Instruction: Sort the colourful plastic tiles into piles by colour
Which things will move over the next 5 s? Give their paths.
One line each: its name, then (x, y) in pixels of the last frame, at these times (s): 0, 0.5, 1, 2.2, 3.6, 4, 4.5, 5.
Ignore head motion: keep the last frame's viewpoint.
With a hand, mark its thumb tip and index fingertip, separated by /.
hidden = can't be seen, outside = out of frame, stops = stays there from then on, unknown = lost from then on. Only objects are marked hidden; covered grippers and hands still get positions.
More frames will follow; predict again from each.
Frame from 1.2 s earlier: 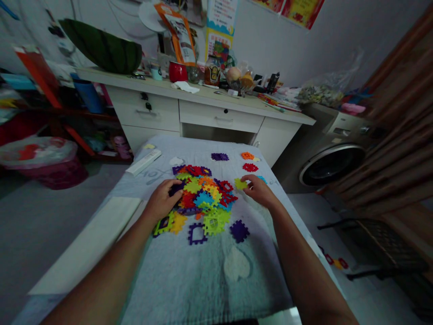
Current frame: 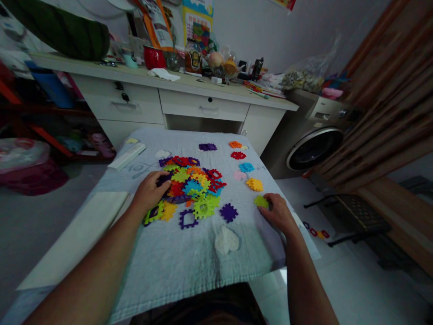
purple solid tile: (229, 212) (229, 212) (232, 200) (209, 146) (216, 150) (209, 151) (208, 148) (207, 147)
right hand: (260, 207)/(263, 199) (231, 218)/(233, 203) (238, 199)/(234, 205) (208, 151)/(207, 149) (211, 151)/(214, 150) (215, 155)/(210, 148) (211, 159)/(208, 157) (207, 158)/(203, 154)

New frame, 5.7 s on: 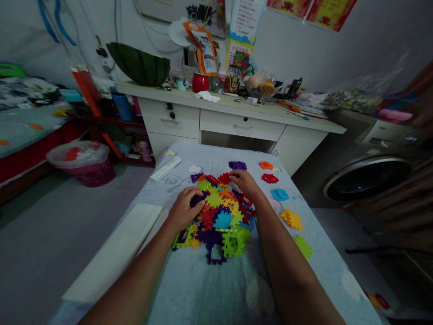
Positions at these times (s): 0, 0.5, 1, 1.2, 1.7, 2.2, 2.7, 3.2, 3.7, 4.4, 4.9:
red plastic tile: (226, 179) (245, 170) (262, 175) (267, 177) stops
red frame tile: (247, 200) (247, 200) (247, 200) (247, 200) (247, 200) (247, 198) (259, 178) (283, 172) (276, 177) stops
right hand: (230, 178)/(227, 178) (250, 171)/(247, 169) unknown

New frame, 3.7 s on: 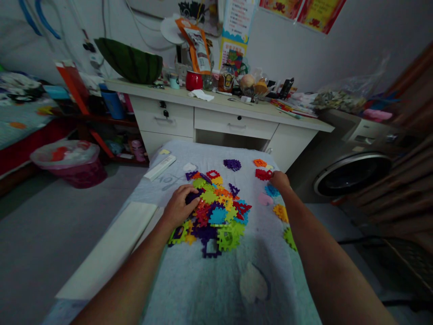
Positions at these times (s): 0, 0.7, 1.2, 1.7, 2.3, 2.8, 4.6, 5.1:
purple frame tile: (233, 190) (233, 188) (236, 183) (226, 162) stops
red square frame tile: (212, 174) (212, 174) (212, 174) (212, 174) (212, 174) (212, 176) (273, 176) (273, 177)
right hand: (272, 179)/(271, 179) (235, 195)/(235, 190) (242, 181)/(240, 183) (229, 166)/(228, 162) (228, 167)/(226, 161) (215, 179)/(214, 179) (272, 171)/(272, 170) (226, 191)/(223, 193)

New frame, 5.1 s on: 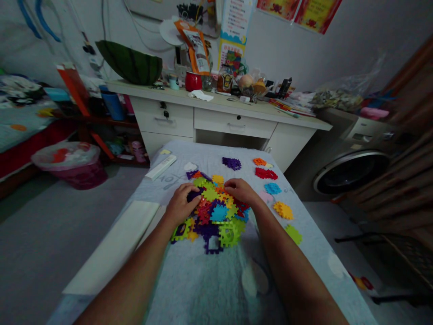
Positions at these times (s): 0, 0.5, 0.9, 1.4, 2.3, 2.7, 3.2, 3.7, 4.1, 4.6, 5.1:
orange plastic tile: (223, 190) (229, 190) (245, 184) (261, 162) stops
yellow solid tile: (218, 180) (218, 180) (218, 180) (218, 180) (218, 180) (218, 180) (218, 179) (223, 179) (235, 175) (280, 197) (276, 207)
right hand: (226, 189)/(224, 191) (233, 187)/(233, 188) (249, 182)/(251, 182) (265, 165)/(268, 162) (267, 157)/(267, 159) (255, 165)/(255, 163) (221, 185)/(218, 175) (226, 181)/(223, 175) (239, 176)/(236, 169) (283, 193)/(281, 193) (277, 204)/(273, 201)

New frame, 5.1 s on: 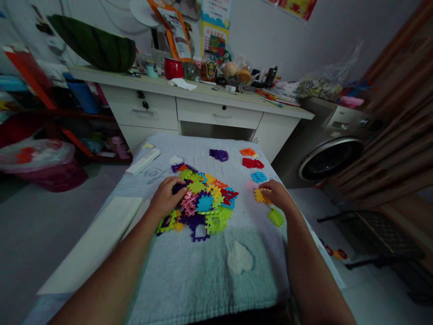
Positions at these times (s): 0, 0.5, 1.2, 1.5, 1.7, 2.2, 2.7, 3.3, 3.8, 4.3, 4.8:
red lattice tile: (229, 194) (229, 195) (234, 184) (249, 163) stops
yellow lattice tile: (216, 192) (216, 192) (216, 192) (216, 192) (216, 192) (216, 192) (214, 192) (218, 186) (270, 187) (271, 196) (273, 197)
right hand: (263, 191)/(258, 189) (237, 194)/(233, 188) (240, 183)/(236, 185) (257, 165)/(254, 166) (256, 163)/(254, 162) (249, 163)/(246, 160) (216, 194)/(215, 187) (222, 186)/(223, 184) (275, 185)/(273, 182) (278, 191)/(275, 189) (243, 196)/(236, 188)

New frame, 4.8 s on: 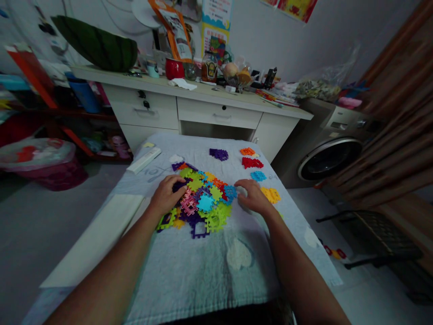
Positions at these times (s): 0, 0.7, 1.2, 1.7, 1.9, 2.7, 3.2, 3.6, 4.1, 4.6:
light blue frame tile: (231, 191) (230, 193) (225, 194) (224, 184) (219, 179) (268, 171) (265, 176) stops
right hand: (242, 195)/(235, 187) (236, 198)/(230, 195) (233, 196)/(231, 197) (236, 192)/(228, 183) (236, 193)/(225, 181) (271, 172)/(271, 172) (267, 173)/(265, 169) (228, 194)/(222, 185) (227, 196)/(224, 182) (227, 189)/(227, 177)

